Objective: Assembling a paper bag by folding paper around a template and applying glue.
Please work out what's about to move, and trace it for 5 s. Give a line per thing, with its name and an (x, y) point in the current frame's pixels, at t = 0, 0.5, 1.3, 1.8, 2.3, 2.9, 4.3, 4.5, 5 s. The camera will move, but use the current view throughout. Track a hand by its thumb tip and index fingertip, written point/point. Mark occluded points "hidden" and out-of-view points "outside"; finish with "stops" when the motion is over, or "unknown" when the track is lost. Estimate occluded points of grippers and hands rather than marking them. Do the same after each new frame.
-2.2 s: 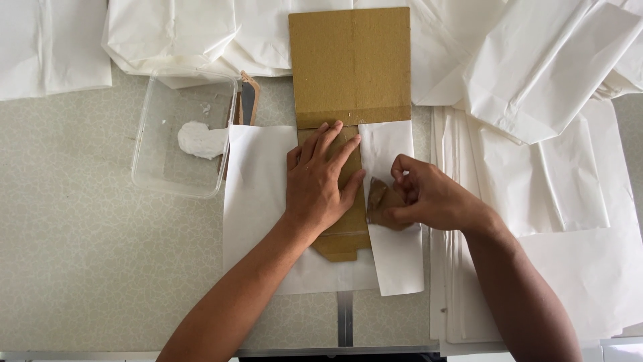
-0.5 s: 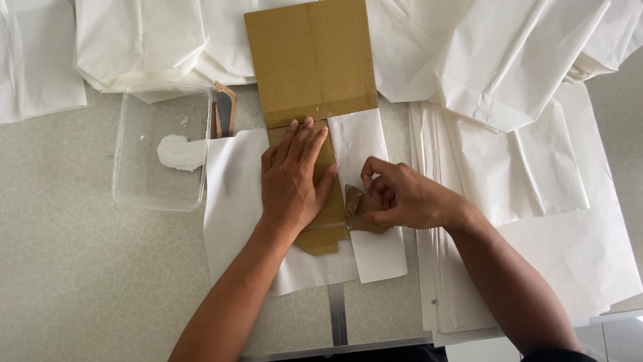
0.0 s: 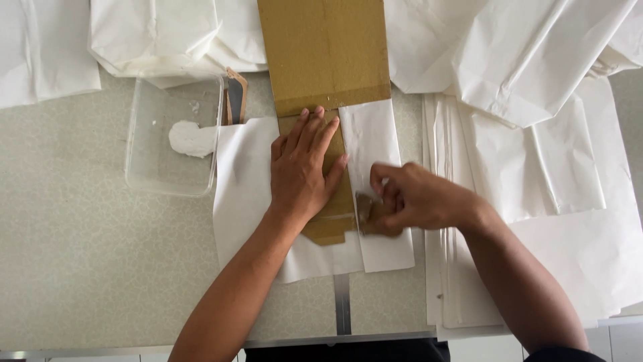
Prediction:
brown cardboard glue spreader: (373, 214) (378, 231) (367, 256) (210, 125) (163, 114) (381, 168) (370, 255) (376, 208) (367, 259)
left hand: (345, 155)/(336, 120) (345, 156)/(337, 122) (345, 158)/(337, 123) (328, 156)/(328, 145) (347, 159)/(340, 120) (342, 155)/(337, 123) (351, 163)/(342, 119) stops
right hand: (385, 231)/(377, 204) (392, 239)/(383, 217) (381, 264)/(374, 239) (228, 143)/(234, 103) (183, 124)/(182, 96) (389, 176)/(392, 144) (387, 263)/(376, 239) (382, 229)/(389, 208) (386, 266)/(379, 248)

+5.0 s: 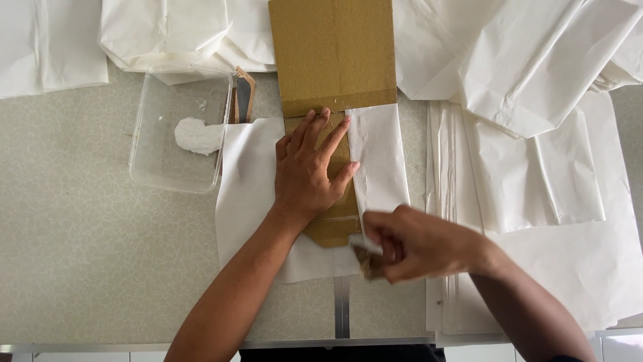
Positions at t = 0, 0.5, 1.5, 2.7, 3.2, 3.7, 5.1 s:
brown cardboard glue spreader: (370, 261) (364, 232) (373, 205) (378, 170) (365, 121) (222, 95) (209, 95)
left hand: (356, 166)/(348, 122) (355, 166)/(348, 121) (354, 165)/(347, 122) (349, 165)/(347, 121) (341, 166)/(332, 115) (321, 158)/(329, 147) (307, 216)/(300, 236)
right hand: (389, 269)/(382, 251) (377, 244)/(365, 221) (371, 226)/(381, 197) (377, 185)/(392, 156) (364, 137)/(382, 109) (245, 93)/(227, 98) (273, 129)/(263, 126)

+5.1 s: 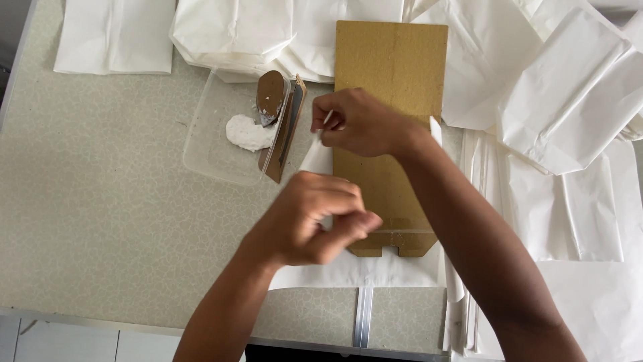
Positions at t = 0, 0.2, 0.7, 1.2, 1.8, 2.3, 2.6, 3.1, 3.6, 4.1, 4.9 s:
white paper sheet for bag: (347, 216) (361, 218) (384, 215) (387, 210) (374, 219) (382, 220) (376, 217) stops
left hand: (367, 218)/(355, 236) (317, 153)/(340, 127) (306, 159)/(346, 118) (326, 145)/(337, 132) (312, 155)/(339, 140) (358, 150)/(351, 145) (369, 148)/(367, 138) (371, 152)/(372, 145) (371, 160)/(376, 149) (371, 158)/(378, 147) (376, 171)/(379, 147)
right hand: (325, 136)/(315, 132) (345, 133)/(337, 130) outside/(607, 20) (511, 129)/(489, 137) (433, 189)/(418, 162) (409, 198)/(397, 171) (403, 195)/(394, 166) (401, 195)/(398, 162) (397, 193)/(394, 153) (391, 162)/(390, 145) (384, 210)/(390, 147)

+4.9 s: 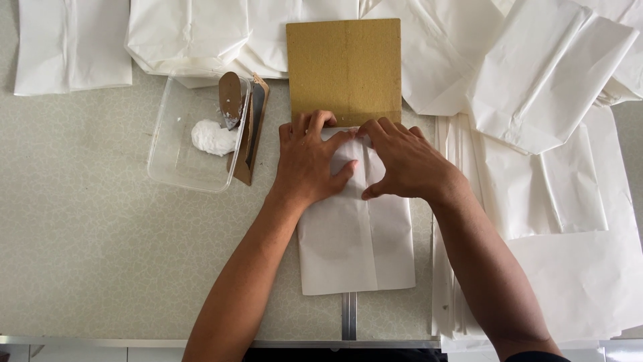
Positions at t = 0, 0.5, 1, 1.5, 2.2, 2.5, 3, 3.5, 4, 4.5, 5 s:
left hand: (350, 163)/(351, 138) (353, 173)/(352, 138) (354, 173)/(352, 136) (352, 172)/(353, 137) (358, 183)/(353, 136) (356, 183)/(354, 136) (354, 180)/(352, 135) (352, 150)/(350, 156) (355, 163)/(355, 149) (356, 166)/(355, 143) (354, 166)/(354, 149)
right hand: (362, 202)/(362, 137) (361, 201)/(362, 138) (358, 204)/(362, 137) (360, 208)/(364, 140) (363, 201)/(365, 157) (372, 173)/(373, 139) (367, 161)/(363, 142) (379, 152)/(377, 155) (381, 148)/(391, 168) (366, 167)/(387, 171) (368, 192)/(394, 187)

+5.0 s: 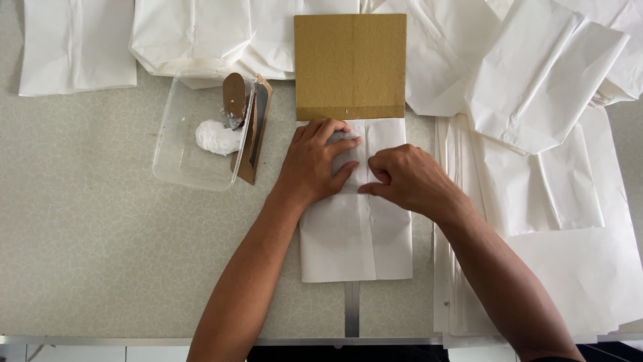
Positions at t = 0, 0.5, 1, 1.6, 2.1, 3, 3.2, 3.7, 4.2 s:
right hand: (368, 190)/(394, 185) (368, 246)/(388, 229) (370, 267)/(374, 235) (367, 277)/(370, 232) (373, 268)/(373, 233) (373, 240)/(379, 227) (375, 237)/(379, 228) (367, 254)/(371, 229) (353, 251)/(364, 193)

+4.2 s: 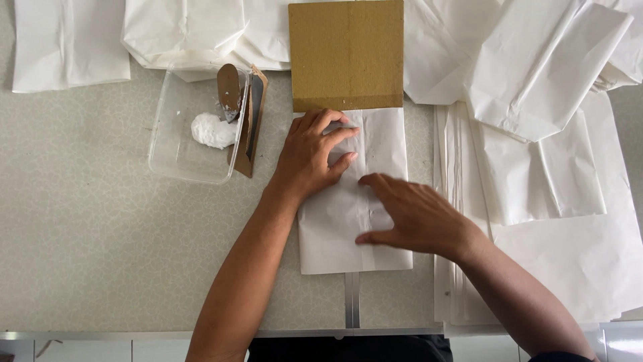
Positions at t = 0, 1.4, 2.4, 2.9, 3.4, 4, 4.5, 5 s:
left hand: (350, 156)/(354, 135) (349, 156)/(352, 132) (350, 154)/(352, 132) (326, 126)/(324, 120) (352, 146)/(334, 111) (362, 166)/(361, 157) (360, 216)/(353, 201) (332, 146)/(285, 112)
right hand: (353, 242)/(363, 183) (368, 185)/(370, 142) (377, 165)/(368, 125) (359, 170)/(361, 130) (359, 169)/(363, 132) (368, 156)/(368, 137) (366, 153)/(366, 137) (395, 111)/(414, 91)

